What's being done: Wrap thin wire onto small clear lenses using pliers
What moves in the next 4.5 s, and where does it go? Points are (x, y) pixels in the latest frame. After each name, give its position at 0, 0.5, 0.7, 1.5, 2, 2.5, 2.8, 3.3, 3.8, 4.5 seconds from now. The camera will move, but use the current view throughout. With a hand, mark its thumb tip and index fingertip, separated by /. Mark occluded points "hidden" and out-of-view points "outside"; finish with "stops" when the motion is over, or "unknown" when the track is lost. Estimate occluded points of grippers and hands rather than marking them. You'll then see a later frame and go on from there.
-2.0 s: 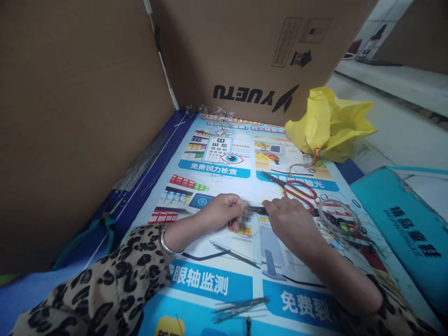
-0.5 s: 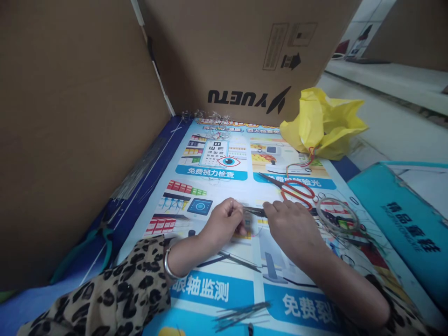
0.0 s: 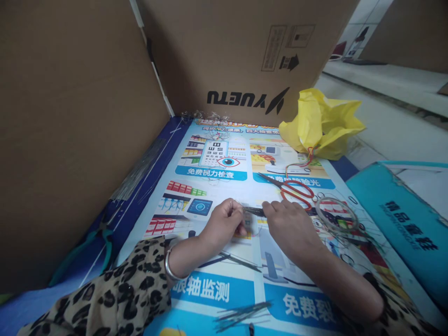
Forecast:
left hand: (244, 211)/(241, 214) (245, 212)/(241, 216) (247, 210)/(243, 217) (250, 210)/(245, 216) (248, 211)/(243, 215) (245, 213)/(239, 215) (244, 213)/(239, 216) (241, 216)/(238, 217) stops

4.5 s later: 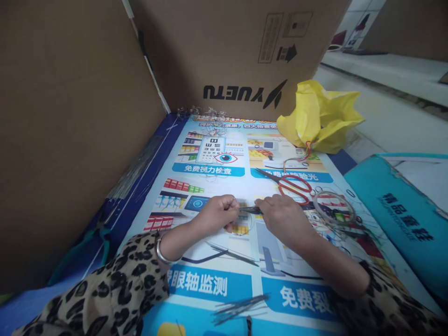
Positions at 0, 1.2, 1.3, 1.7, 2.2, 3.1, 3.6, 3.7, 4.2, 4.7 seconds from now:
right hand: (264, 208)/(260, 208) (263, 208)/(255, 202) (263, 208)/(255, 201) (262, 206)/(255, 199) (261, 205)/(255, 200) (261, 207)/(255, 203) (262, 211)/(254, 206) (260, 211)/(253, 207) (262, 210)/(253, 203) (264, 209)/(253, 202)

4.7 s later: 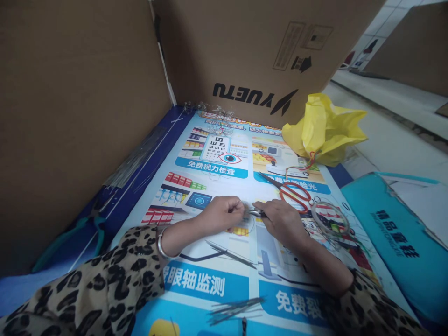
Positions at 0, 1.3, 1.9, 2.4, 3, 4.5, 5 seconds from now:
yellow-handled pliers: (262, 214) (262, 214) (262, 213) (267, 213) (263, 216) (270, 209) (274, 208)
small clear lens with thin wire: (246, 213) (247, 214) (246, 212) (238, 200) (240, 204) (247, 209) (248, 210)
left hand: (240, 216)/(240, 218) (242, 215)/(241, 219) (241, 212)/(241, 216) (235, 195)/(234, 199) (237, 198)/(235, 202) (247, 206)/(242, 213) (249, 208)/(244, 211)
right hand: (265, 213)/(255, 205) (264, 210)/(256, 204) (263, 213)/(256, 206) (253, 213)/(256, 213) (246, 222)/(253, 215) (260, 208)/(261, 213) (260, 210)/(261, 212)

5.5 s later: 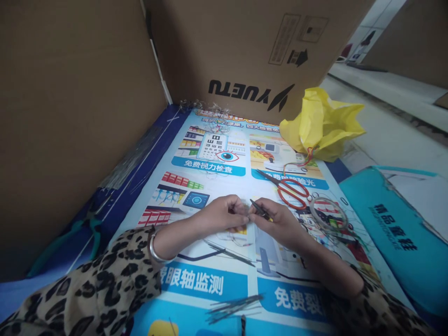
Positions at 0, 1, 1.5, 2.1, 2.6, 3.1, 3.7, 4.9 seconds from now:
left hand: (254, 219)/(242, 215) (250, 221)/(246, 223) (247, 222)/(243, 223) (247, 219)/(242, 220) (249, 218)/(243, 217) (246, 221)/(245, 218) (248, 221)/(247, 225) (238, 209)/(242, 211)
right hand: (251, 215)/(252, 218) (250, 217)/(252, 222) (249, 218)/(251, 221) (250, 218)/(252, 222) (250, 218)/(251, 223) (247, 217)/(253, 225) (249, 215)/(250, 219) (262, 207)/(262, 207)

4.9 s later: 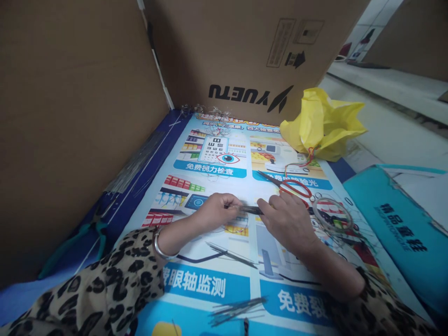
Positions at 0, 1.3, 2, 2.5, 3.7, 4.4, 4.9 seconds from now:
yellow-handled pliers: (260, 211) (260, 216) (258, 217) (255, 222) (260, 210) (259, 211) (257, 214)
small clear lens with thin wire: (242, 209) (241, 211) (241, 214) (239, 220) (241, 207) (244, 208) (240, 210)
left hand: (239, 211)/(243, 212) (240, 214)/(241, 214) (237, 218)/(240, 218) (236, 226)/(240, 227) (241, 210)/(239, 213) stops
right hand: (263, 208)/(263, 208) (269, 215)/(268, 219) (265, 215)/(266, 219) (260, 221)/(263, 223) (263, 210)/(262, 211) (258, 211)/(255, 205) (264, 214)/(261, 213)

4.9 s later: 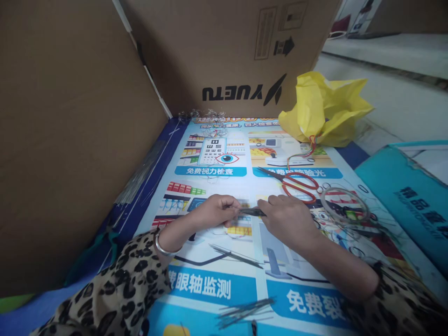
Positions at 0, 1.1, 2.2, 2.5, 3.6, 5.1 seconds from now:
yellow-handled pliers: (260, 212) (305, 185) (317, 192) (337, 195) (280, 200) (278, 203)
small clear lens with thin wire: (240, 210) (243, 207) (238, 199) (236, 195) (250, 208) (237, 202)
left hand: (240, 212)/(240, 214) (244, 211)/(240, 215) (236, 199)/(239, 200) (234, 196)/(239, 190) (251, 211)/(248, 213) (237, 195)/(232, 199)
right hand: (266, 212)/(264, 210) (288, 185)/(291, 190) (304, 195)/(306, 198) (312, 196)/(313, 202) (260, 211)/(262, 210) (264, 198)/(261, 205)

